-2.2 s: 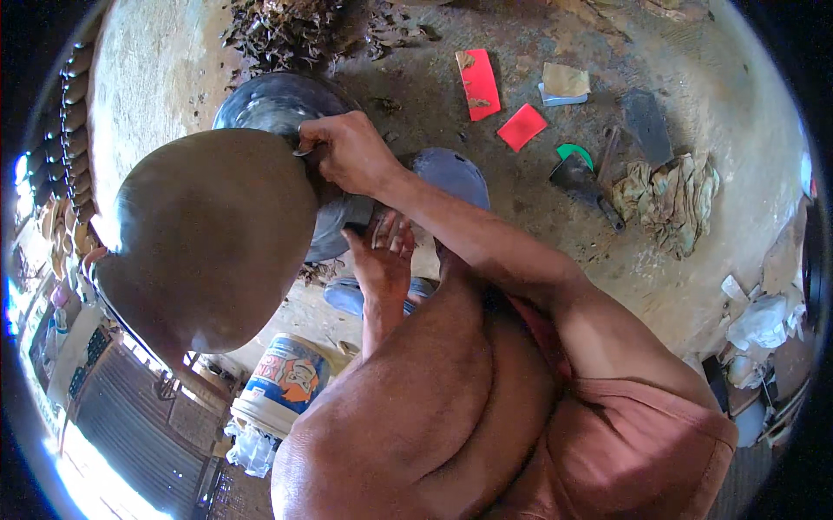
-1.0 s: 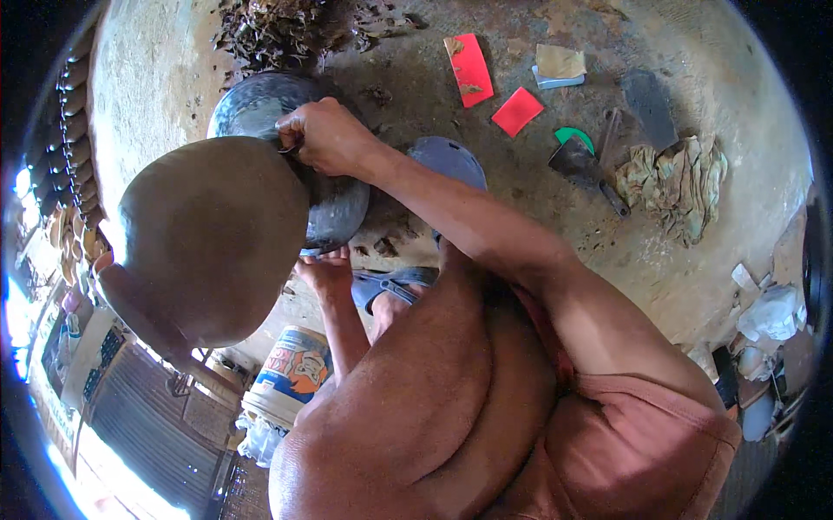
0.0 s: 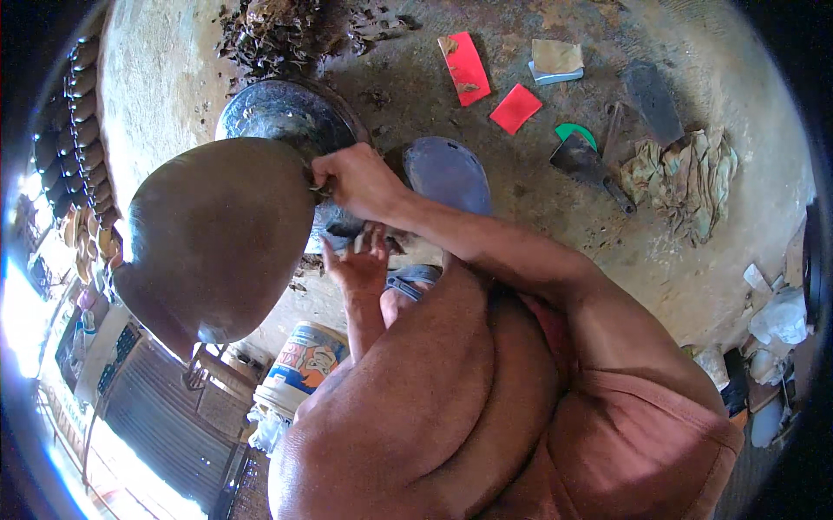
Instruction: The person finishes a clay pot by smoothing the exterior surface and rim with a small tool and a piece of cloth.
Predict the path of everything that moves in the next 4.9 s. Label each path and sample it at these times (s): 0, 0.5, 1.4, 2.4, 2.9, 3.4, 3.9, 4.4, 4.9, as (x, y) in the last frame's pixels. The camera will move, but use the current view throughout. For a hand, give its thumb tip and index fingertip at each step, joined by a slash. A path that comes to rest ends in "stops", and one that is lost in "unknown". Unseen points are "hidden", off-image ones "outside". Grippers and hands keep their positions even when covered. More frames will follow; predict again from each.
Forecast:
brown clay pot: (216, 242) (222, 243) (262, 206) (231, 238) (220, 240) (219, 244) (222, 239) (220, 240) (216, 252)
dark round pottery wheel: (302, 162) (302, 163) (343, 134) (308, 160) (301, 163) (304, 165) (303, 162) (300, 163) (299, 170)
small metal trimming tool: (319, 190) (297, 92) hidden hidden hidden hidden hidden hidden hidden
pale blue pointed scraper: hidden hidden outside (259, 135) (305, 177) (414, 68) (425, 30) stops
small red plastic card: (515, 109) (515, 109) (515, 109) (515, 109) (515, 109) (515, 109) (515, 109) (510, 107) (277, 137)
left hand: (318, 236)/(354, 223) (300, 243)/(311, 228) (325, 240)/(331, 228) (294, 237)/(303, 222) (331, 238)/(353, 210) (302, 246)/(323, 222) (302, 245)/(323, 224) (312, 244)/(336, 219) (294, 237)/(293, 226)
right hand: (338, 189)/(321, 179) (306, 93)/(290, 89) (257, 1)/outside (280, 125)/(260, 123) (329, 184)/(310, 178) (426, 68)/(418, 55) (584, 61)/(593, 55) (515, 118)/(536, 97) (301, 128)/(286, 115)

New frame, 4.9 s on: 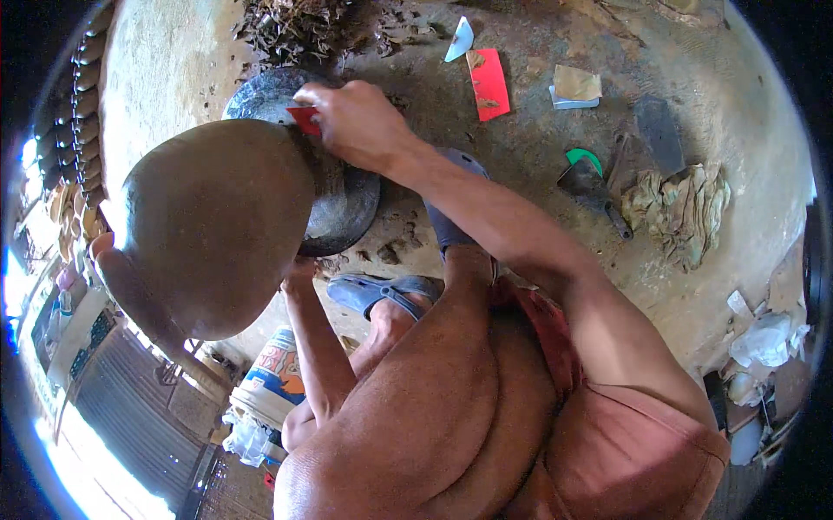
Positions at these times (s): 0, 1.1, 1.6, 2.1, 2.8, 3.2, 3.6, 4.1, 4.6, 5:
brown clay pot: (211, 231) (220, 220) (222, 217) (215, 220) (224, 222) (222, 219) (216, 217) (212, 230) (216, 223) (217, 221)
dark round pottery wheel: (307, 161) (317, 148) (319, 148) (312, 154) stops
small red plastic card: (306, 120) (317, 140) (325, 138) (313, 138) (317, 142) (320, 143) (312, 144) (304, 156) (312, 150) (310, 151)
left hand: (292, 228)/(293, 217) (305, 234)/(324, 218) (306, 235)/(324, 217) (298, 235)/(320, 217) (348, 227)/(375, 213) (327, 229)/(354, 213) (303, 237)/(327, 215) (305, 234)/(327, 215) (316, 236)/(343, 218) (318, 234)/(341, 217)
right hand: (330, 116)/(317, 100) (334, 143)/(312, 132) (342, 143)/(322, 134) (337, 146)/(319, 135) (340, 164)/(316, 142) (346, 167)/(325, 146) (337, 172)/(308, 145) (337, 179)/(304, 150) (338, 178)/(307, 147) (319, 183)/(307, 153)

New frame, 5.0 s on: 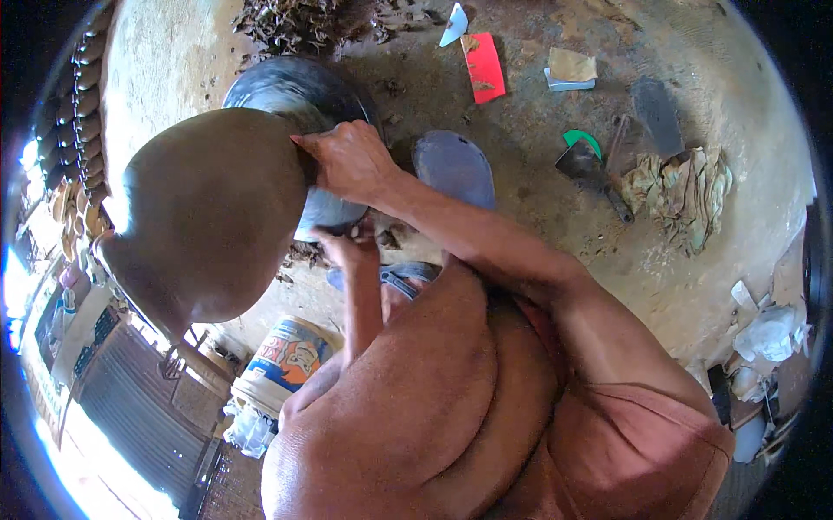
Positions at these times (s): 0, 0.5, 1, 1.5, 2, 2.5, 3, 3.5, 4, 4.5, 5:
brown clay pot: (211, 218) (210, 221) (212, 210) (209, 214) (211, 207) (216, 174) (221, 163) (217, 167) (227, 153) (263, 106) (262, 95)
dark round pottery wheel: (305, 144) (305, 147) (310, 141) (304, 145) (301, 144) (307, 136) (304, 147) (301, 152) (312, 137) (323, 127) (318, 131)
small red plastic card: (299, 142) (306, 154) (314, 152) (442, 52) stops
pale blue cloth strip: (569, 84) (569, 84) (569, 84) (569, 84) (569, 84) (569, 84) (569, 84) (569, 84) (569, 84) (592, 70) (600, 102)
crumpled clay-stained rag: (681, 194) (681, 194) (681, 194) (681, 194) (676, 191) (676, 192) (671, 197) (677, 239) (666, 290) stops
left hand: (312, 226)/(335, 209) (293, 219)/(308, 201) (290, 217)/(309, 198) (294, 229)/(311, 210) (295, 230)/(316, 211) (319, 218)/(340, 198) (359, 274)/(382, 255) (381, 330)/(403, 314) (401, 331)/(424, 320) (364, 235)/(391, 219) (346, 191)/(371, 172)
right hand: (309, 172)/(296, 143) (330, 179)/(308, 153) (340, 179)/(316, 153) (516, 74)/(527, 51) (677, 211)/(700, 197) (687, 206)/(701, 199) (686, 205)/(691, 189) (708, 203)/(720, 200) (585, 119)/(597, 106) (595, 67)/(613, 65) (625, 87)/(624, 80)

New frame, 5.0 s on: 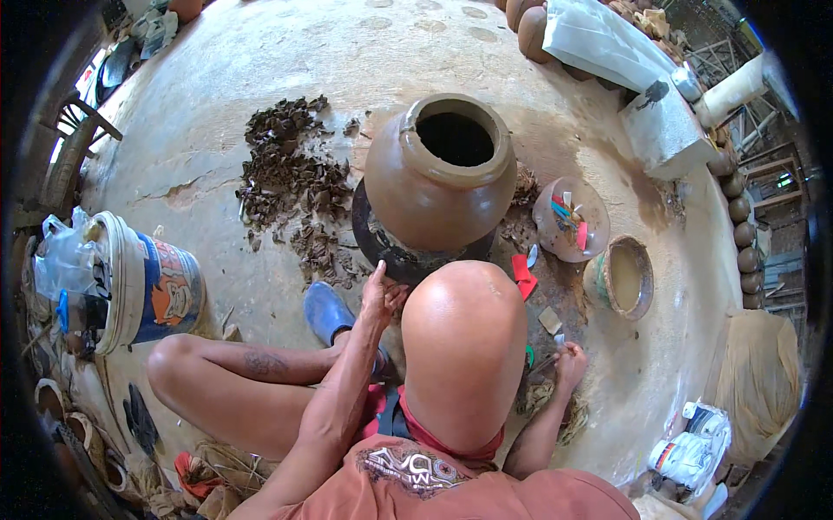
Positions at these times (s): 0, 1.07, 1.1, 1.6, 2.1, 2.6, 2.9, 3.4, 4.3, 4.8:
brown clay pot: (440, 174) (400, 209) (393, 211) (440, 223) (457, 207) (442, 211) (428, 208) (449, 224) (450, 209) (452, 210)
dark round pottery wheel: (423, 224) (437, 249) (433, 250) (433, 241) (434, 232) (426, 239) (419, 239) (439, 250) (433, 234) (433, 232)
pale blue cloth strip: (561, 342) (588, 217) (584, 214) (616, 203) (600, 120) (539, 128) (530, 126) (549, 150) (530, 136) (535, 146)
left hand: (389, 265)/(402, 274) (365, 261)/(365, 258) (360, 259)/(361, 257) (357, 228)/(361, 228) (372, 227)/(369, 235) (366, 227)/(358, 231) (366, 218)/(366, 221) (408, 278)/(413, 295) (376, 236)/(376, 251) (372, 234)/(375, 249)
right hand: (569, 347)/(569, 345) (584, 228)/(581, 224) (580, 228)/(576, 223) (623, 208)/(626, 210) (617, 133)/(605, 119) (545, 144)/(534, 128) (536, 146)/(523, 135) (544, 169)/(533, 155) (540, 165)/(527, 148) (544, 177)/(534, 161)

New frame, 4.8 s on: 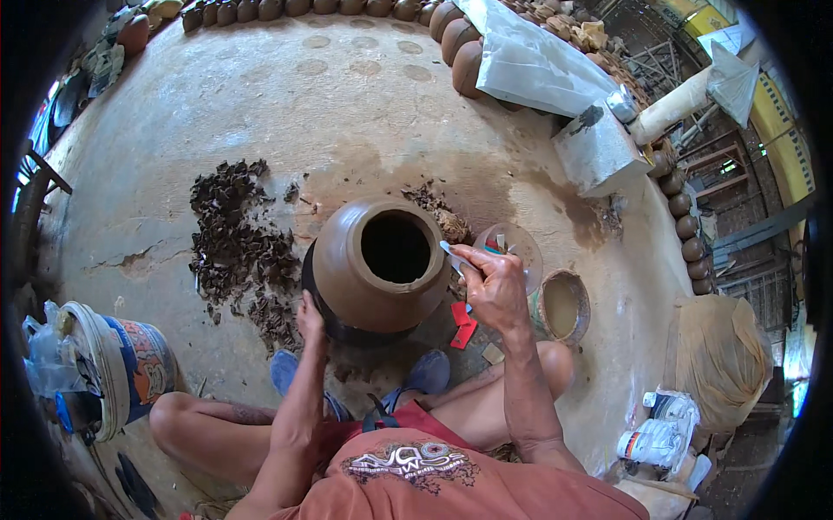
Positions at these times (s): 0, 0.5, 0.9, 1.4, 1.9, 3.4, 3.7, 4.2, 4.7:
brown clay pot: (383, 264) (395, 266) (382, 264) (393, 266) (386, 264) (375, 260) (355, 258) (346, 264) (349, 261)
pale blue cloth strip: (453, 255) (457, 256) (445, 258) (452, 267) (444, 268) (445, 265) (434, 263) (441, 274) (440, 273)
left hand: (311, 298)/(315, 308) (314, 302)/(315, 312) (329, 314)/(330, 326) (352, 323)/(357, 331) (345, 327)/(352, 337) (359, 327)/(371, 341) (349, 329)/(364, 341) (348, 335)/(366, 348) (351, 335)/(365, 350)
right hand: (464, 262)/(454, 246) (457, 259)/(448, 244) (459, 267)/(447, 250) (460, 273)/(447, 256) (454, 276)/(443, 258) (456, 275)/(447, 256) (444, 271)/(437, 251) (451, 278)/(446, 260) (445, 280)/(440, 263)

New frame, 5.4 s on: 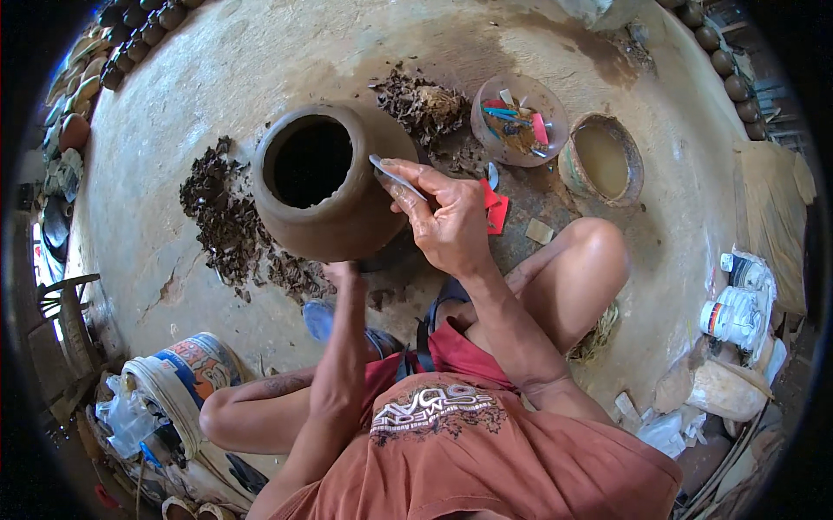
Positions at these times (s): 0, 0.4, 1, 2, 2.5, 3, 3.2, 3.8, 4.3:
brown clay pot: (333, 182) (317, 178) (340, 180) (353, 173) (362, 175) (360, 171) (355, 175) (339, 182) (338, 177)
dark round pottery wheel: (357, 212) (339, 210) (358, 212) stops
pale blue cloth strip: (393, 177) (358, 171) (376, 175) (366, 172) (379, 168) (365, 180) (366, 180) (360, 206) (388, 144)
left hand: (330, 239)/(341, 239) (307, 248)/(322, 242) (344, 251)/(352, 250) (376, 252)/(404, 260) (385, 251)/(412, 261) (389, 248)/(420, 256) (346, 248)/(357, 255) (328, 236)/(322, 233) (311, 239)/(312, 236)
right hand: (391, 185)/(376, 164) (366, 181)/(350, 155) (385, 186)/(373, 163) (372, 184)/(362, 157) (384, 183)/(373, 156) (366, 195)/(355, 166) (371, 200)/(363, 170) (375, 213)/(360, 183) (394, 150)/(385, 132)

